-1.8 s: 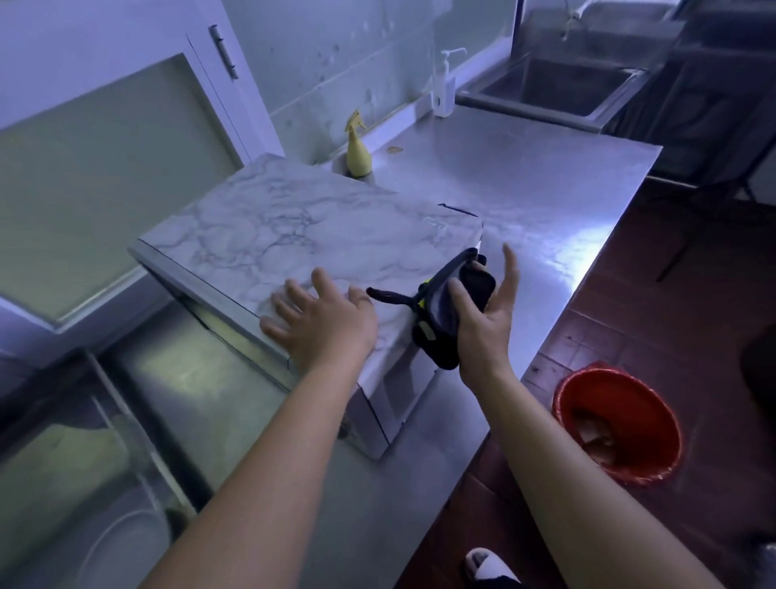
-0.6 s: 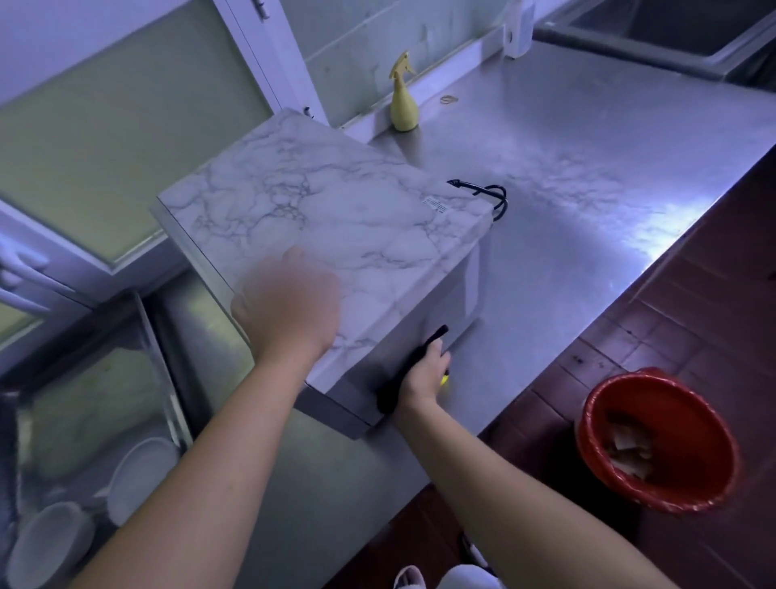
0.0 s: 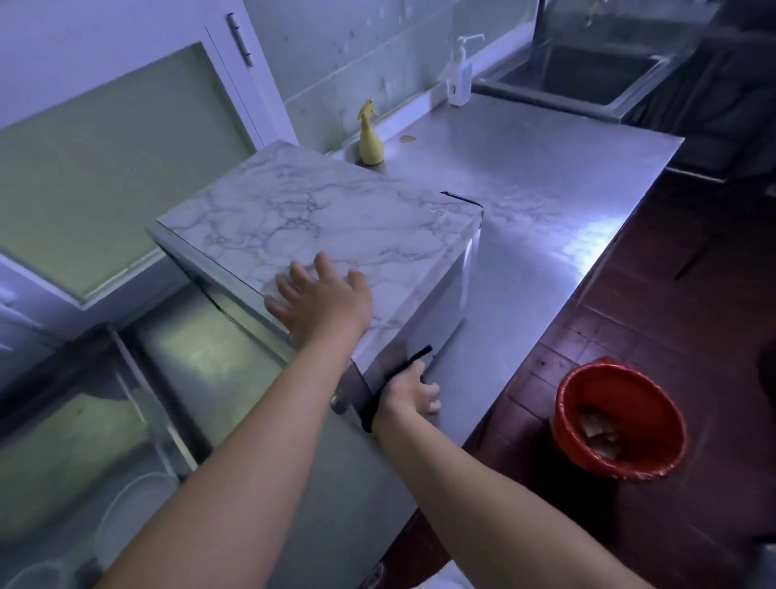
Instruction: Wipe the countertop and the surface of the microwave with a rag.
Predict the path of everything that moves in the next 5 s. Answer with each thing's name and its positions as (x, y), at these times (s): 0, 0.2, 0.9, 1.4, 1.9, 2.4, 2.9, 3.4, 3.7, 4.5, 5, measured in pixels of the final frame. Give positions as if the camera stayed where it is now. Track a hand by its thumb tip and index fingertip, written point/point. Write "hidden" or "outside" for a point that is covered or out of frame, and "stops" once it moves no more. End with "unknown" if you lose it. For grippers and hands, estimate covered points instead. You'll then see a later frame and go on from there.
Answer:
yellow and black rag: (382, 391) (393, 385) (432, 441) (421, 313) (435, 358) (456, 350) (380, 368) (394, 412) (407, 431) (490, 234) (488, 218)
left hand: (346, 272)/(319, 262) (347, 273)/(318, 261) (351, 272)/(322, 256) (368, 283)/(348, 249) (369, 285)/(350, 253) (366, 284)/(348, 253) (363, 284)/(348, 255) (366, 282)/(349, 254) (366, 281)/(348, 251) (368, 283)/(349, 253) (370, 285)/(350, 260)
right hand: (423, 362)/(421, 384) (418, 364)/(437, 397) (452, 424)/(443, 418) (392, 322)/(434, 295) (426, 346)/(427, 346) (445, 362)/(450, 327) (345, 388)/(385, 354) (356, 431)/(407, 397) (405, 432)/(402, 408) (496, 247)/(496, 223) (469, 249)/(485, 205)

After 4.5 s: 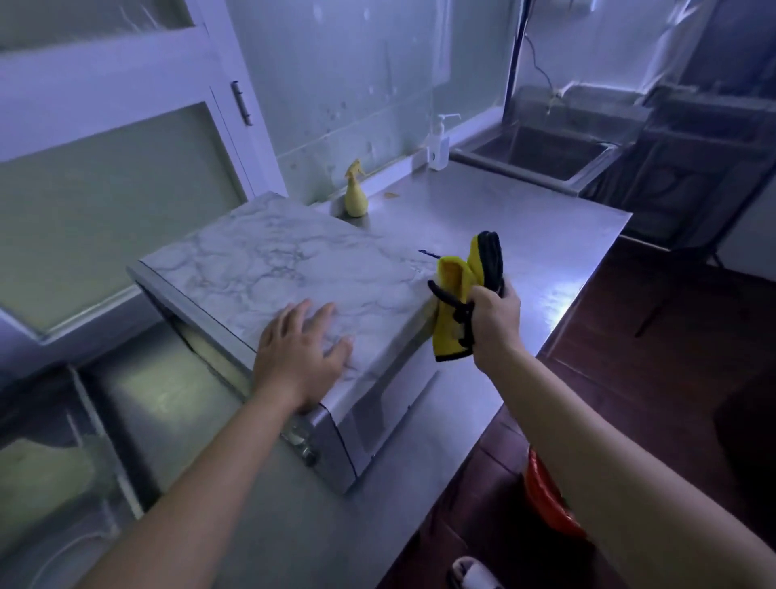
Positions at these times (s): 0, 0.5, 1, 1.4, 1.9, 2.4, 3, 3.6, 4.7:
yellow and black rag: (463, 295) (453, 291) (442, 370) (477, 272) (455, 273) (457, 275) (486, 328) (431, 414) outside
marble-patterned microwave: (297, 310) (297, 310) (297, 310) (321, 313) (325, 310) (324, 308) (352, 310) (319, 326) (325, 319)
left hand: (347, 335)/(331, 304) (349, 337)/(332, 311) (343, 333)/(316, 315) (322, 366)/(294, 351) (327, 364)/(296, 350) (332, 368)/(318, 353) (273, 378)/(280, 359) (162, 384)/(145, 365) outside
right hand: (468, 307)/(469, 286) (444, 306)/(460, 267) (451, 356)/(444, 342) (497, 276)/(489, 261) (439, 258)/(443, 247) (441, 262)/(448, 255) (469, 307)/(479, 307) (413, 401)/(418, 394) outside

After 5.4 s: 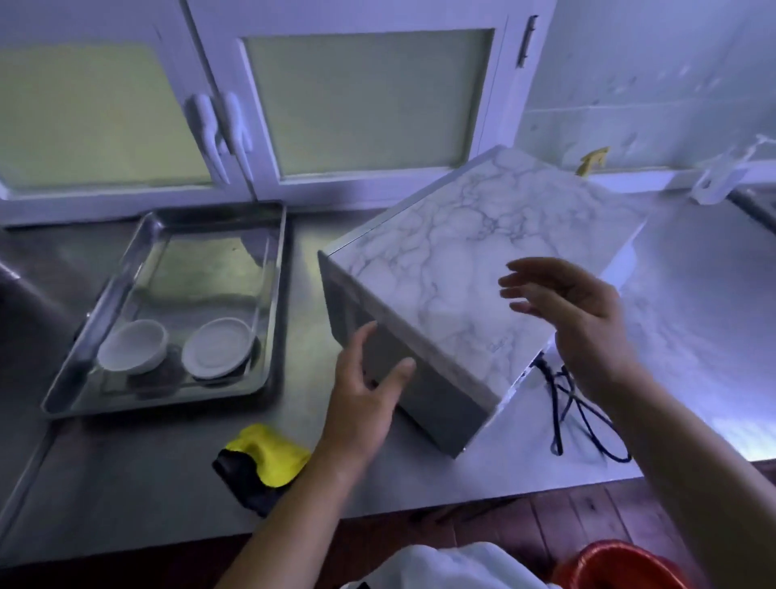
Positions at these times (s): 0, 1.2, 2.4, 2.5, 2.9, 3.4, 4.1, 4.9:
yellow and black rag: (261, 466) (261, 466) (261, 466) (261, 466) (261, 466) (261, 466) (287, 474) (522, 394)
marble-patterned microwave: (473, 279) (495, 265) (466, 247) stops
black power cord: (572, 407) (572, 407) (401, 408) (399, 412) (288, 441) (205, 375) (301, 382) (301, 382)
left hand: (411, 360)/(384, 322) (432, 307)/(407, 283) (465, 414)/(465, 404) (467, 419)/(465, 413) (352, 477)/(343, 473) (212, 422)/(205, 411) (284, 443)/(282, 428) (544, 375)/(557, 345)
right hand: (525, 290)/(510, 272) (631, 220)/(635, 233) (565, 387)/(563, 384) (564, 388)/(559, 385) (502, 402)/(495, 401) (472, 405)/(463, 404) (456, 421)/(447, 422) (538, 395)/(516, 365)

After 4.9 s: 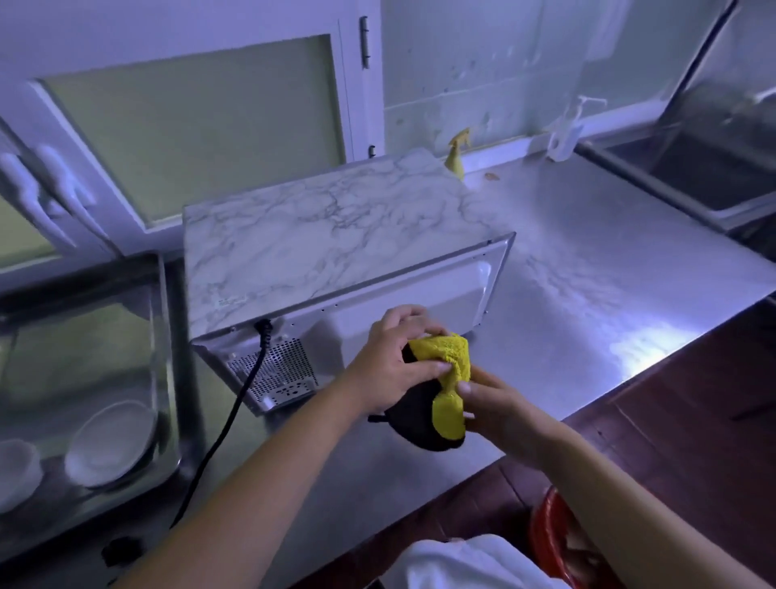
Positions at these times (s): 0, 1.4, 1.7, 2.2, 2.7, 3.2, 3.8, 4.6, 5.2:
yellow and black rag: (433, 391) (521, 237) (502, 253) (480, 330) (515, 232) (470, 268) (346, 322) (419, 390) (413, 402)
left hand: (448, 366)/(451, 334) (442, 214)/(432, 195) (441, 217)/(433, 201) (442, 216)/(433, 199) (425, 212)/(431, 195) (305, 257)/(309, 233) (305, 256)/(310, 231) (401, 381)/(397, 345) (371, 410)/(378, 379)
right hand: (445, 389)/(424, 362) (513, 273)/(529, 225) (477, 285)/(501, 243) (478, 323)/(483, 315) (504, 250)/(524, 226) (457, 295)/(473, 263) (339, 362)/(334, 318) (454, 356)/(434, 351) (460, 402)/(472, 405)

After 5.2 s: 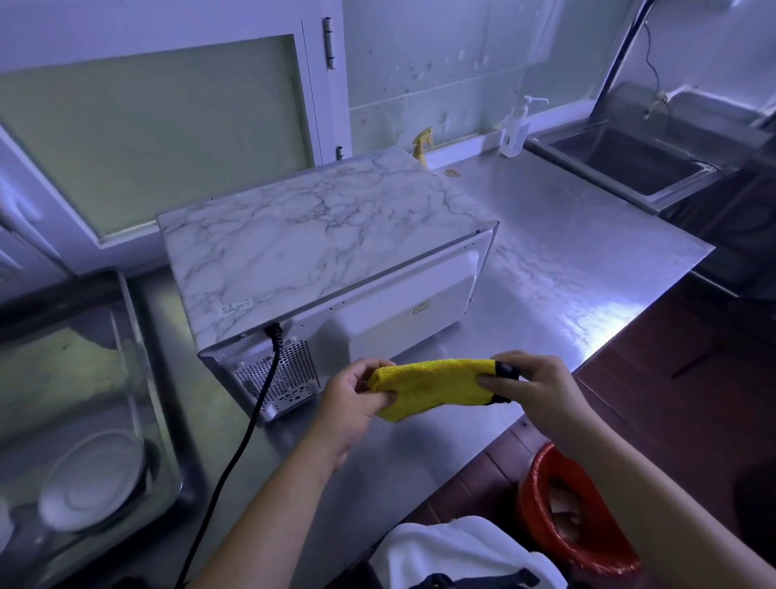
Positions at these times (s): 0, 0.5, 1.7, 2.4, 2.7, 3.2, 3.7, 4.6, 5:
yellow and black rag: (436, 385) (445, 406) (439, 398) (458, 416) (469, 366) (526, 230) (466, 275) (388, 367) (368, 432)
left hand: (391, 399)/(396, 369) (390, 392)/(387, 355) (468, 355)/(474, 351) (464, 374)/(473, 347) (453, 287)/(447, 259) (378, 234)/(363, 215) (380, 233)/(364, 214) (380, 232)/(364, 216) (374, 224)/(363, 200)
right hand: (480, 380)/(489, 382) (489, 408)/(504, 396) (436, 375)/(438, 346) (476, 412)/(449, 374) (481, 339)/(474, 322) (509, 242)/(519, 213) (456, 308)/(459, 264) (409, 348)/(379, 349) (399, 404)/(370, 408)

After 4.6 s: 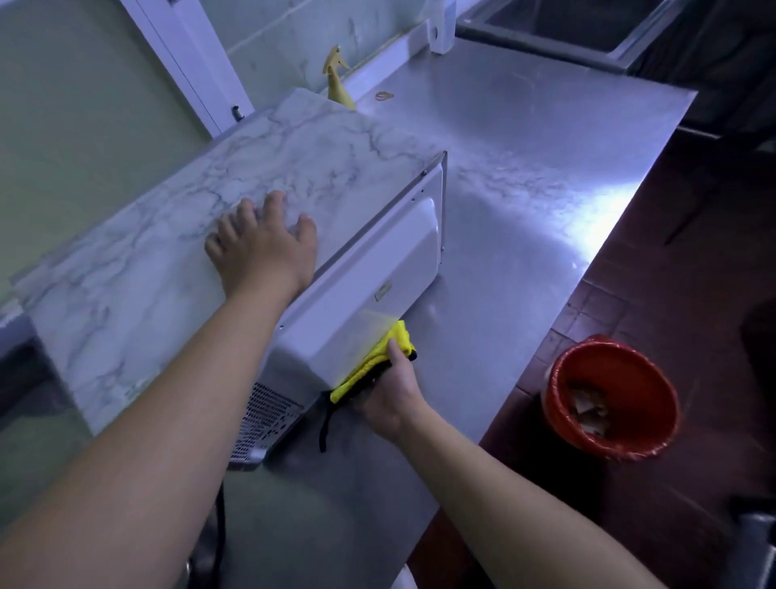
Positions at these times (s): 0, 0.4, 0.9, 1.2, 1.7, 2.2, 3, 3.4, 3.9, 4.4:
yellow and black rag: (371, 362) (368, 451) (457, 247) (402, 282) (382, 417) (450, 236) (359, 356) (316, 418) (251, 363) (265, 404)
left hand: (301, 214)/(278, 198) (288, 210)/(266, 180) (257, 258)/(243, 221) (257, 260)/(245, 225) (256, 260)/(244, 226) (256, 259)/(245, 224) stops
right hand: (388, 334)/(356, 343) (393, 410)/(363, 422) (449, 212)/(447, 217) (380, 287)/(386, 277) (385, 368)/(376, 372) (445, 215)/(437, 222) (357, 358)/(357, 344) (327, 411)/(320, 395) (208, 378)/(240, 322) (246, 431)/(263, 383)

